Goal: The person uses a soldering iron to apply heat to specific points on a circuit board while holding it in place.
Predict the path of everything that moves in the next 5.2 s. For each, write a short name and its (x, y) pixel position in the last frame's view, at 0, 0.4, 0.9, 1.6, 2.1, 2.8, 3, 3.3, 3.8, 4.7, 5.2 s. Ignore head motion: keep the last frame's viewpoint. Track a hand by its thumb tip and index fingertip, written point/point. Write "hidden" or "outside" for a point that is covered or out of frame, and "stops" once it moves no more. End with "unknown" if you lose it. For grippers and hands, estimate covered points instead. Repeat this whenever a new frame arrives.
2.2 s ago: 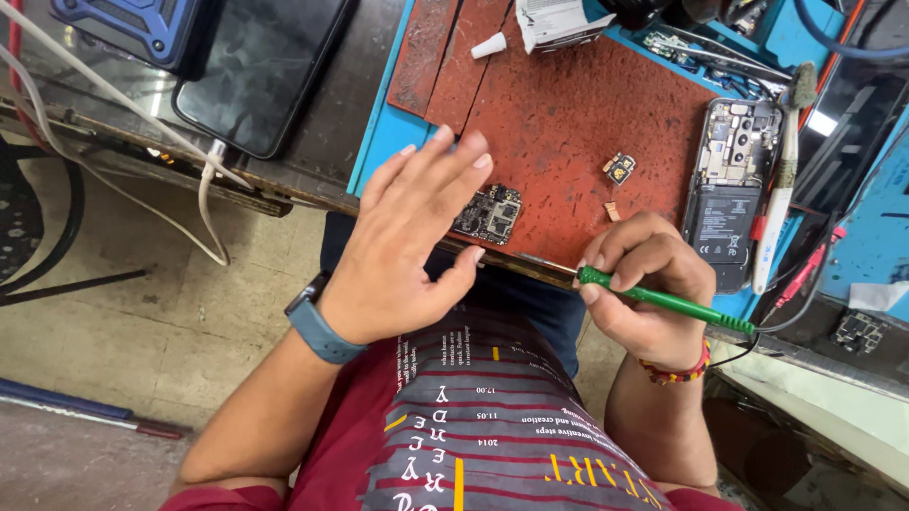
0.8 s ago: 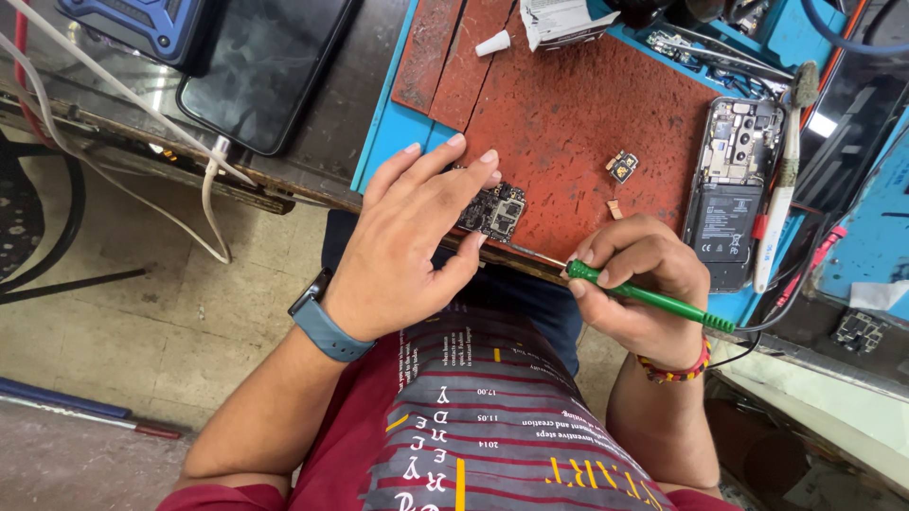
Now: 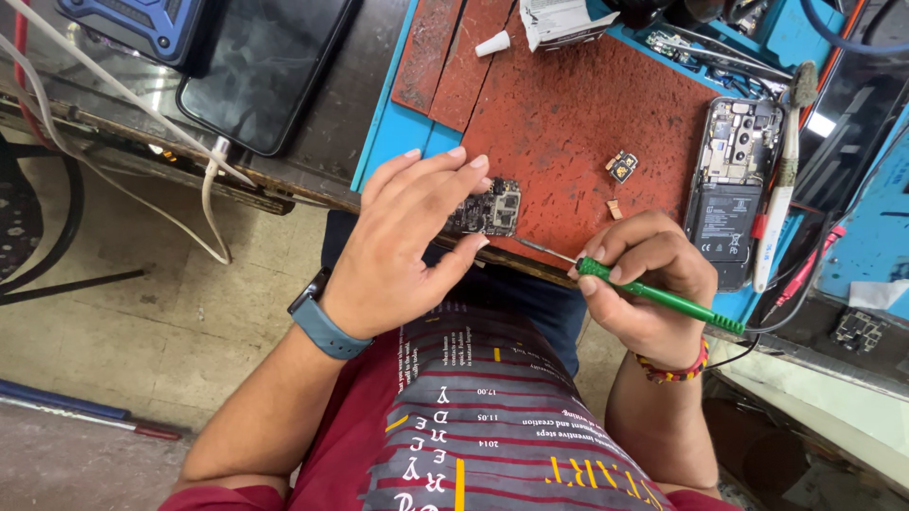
green soldering iron: (628, 284) (622, 284) (616, 283) (614, 282) (613, 284) (609, 284) (609, 285) (607, 286) (602, 285) (609, 286) (622, 282)
right hand: (586, 277)/(620, 279) (576, 274)/(614, 276) (570, 275)/(607, 277) (570, 275)/(604, 277) (568, 274)/(603, 278) (566, 275)/(601, 280) (565, 275)/(600, 280) (564, 276)/(599, 281) (561, 277)/(593, 281) (565, 280)/(598, 282) (583, 272)/(617, 274)

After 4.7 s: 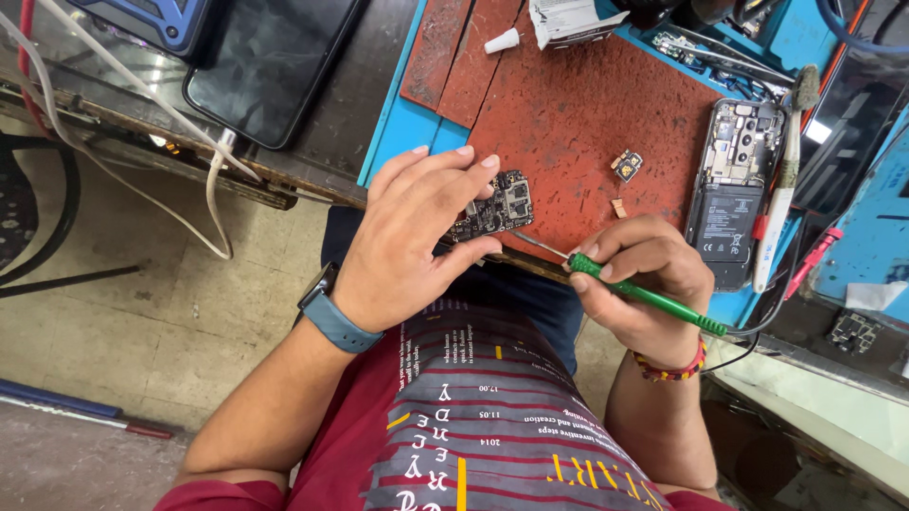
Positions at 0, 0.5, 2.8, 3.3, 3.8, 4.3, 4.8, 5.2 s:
black phone circuit board: (494, 203) (495, 201) (496, 182) (491, 188) (490, 187) (493, 187) (500, 189) (500, 192)
right hand: (573, 276)/(607, 279) (592, 268)/(625, 270) (573, 278)/(606, 282) (578, 279)/(611, 281) (574, 285)/(601, 280) (577, 282)/(605, 277) (570, 276)/(599, 276) (566, 279)/(597, 279)

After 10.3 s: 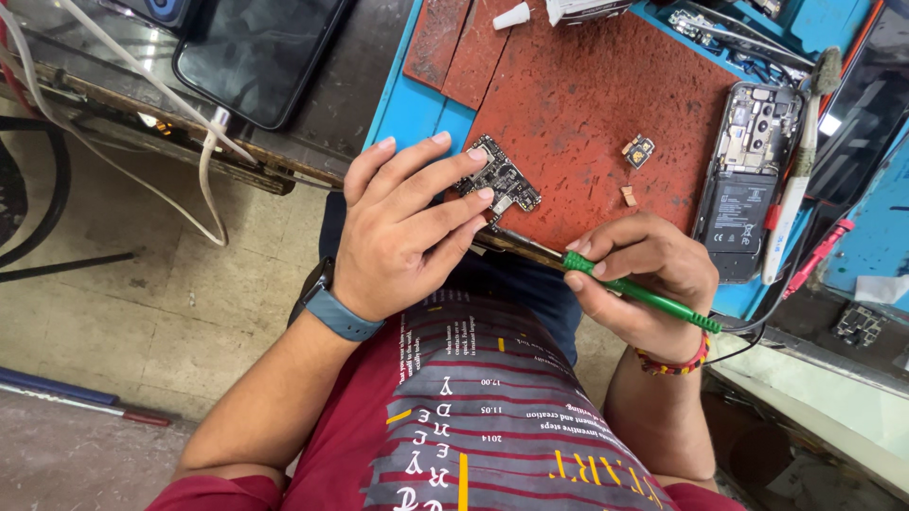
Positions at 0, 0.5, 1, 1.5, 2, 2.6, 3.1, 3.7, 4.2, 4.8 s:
green soldering iron: (612, 281) (613, 279) (612, 278) (615, 284) (631, 282) (620, 268) (611, 268) stops
black phone circuit board: (500, 180) (501, 181) (499, 181) (501, 181) (483, 185) (470, 170) stops
left hand: (477, 220)/(483, 203) (477, 220)/(483, 203) (475, 219)/(484, 201) (475, 219)/(484, 201) (480, 220)/(484, 193) (498, 222)/(485, 172) (498, 224)/(483, 177) stops
right hand: (570, 272)/(604, 274) (572, 269)/(604, 272) (571, 266)/(603, 270) (572, 276)/(604, 276) (590, 267)/(626, 270) (578, 249)/(614, 255) stops

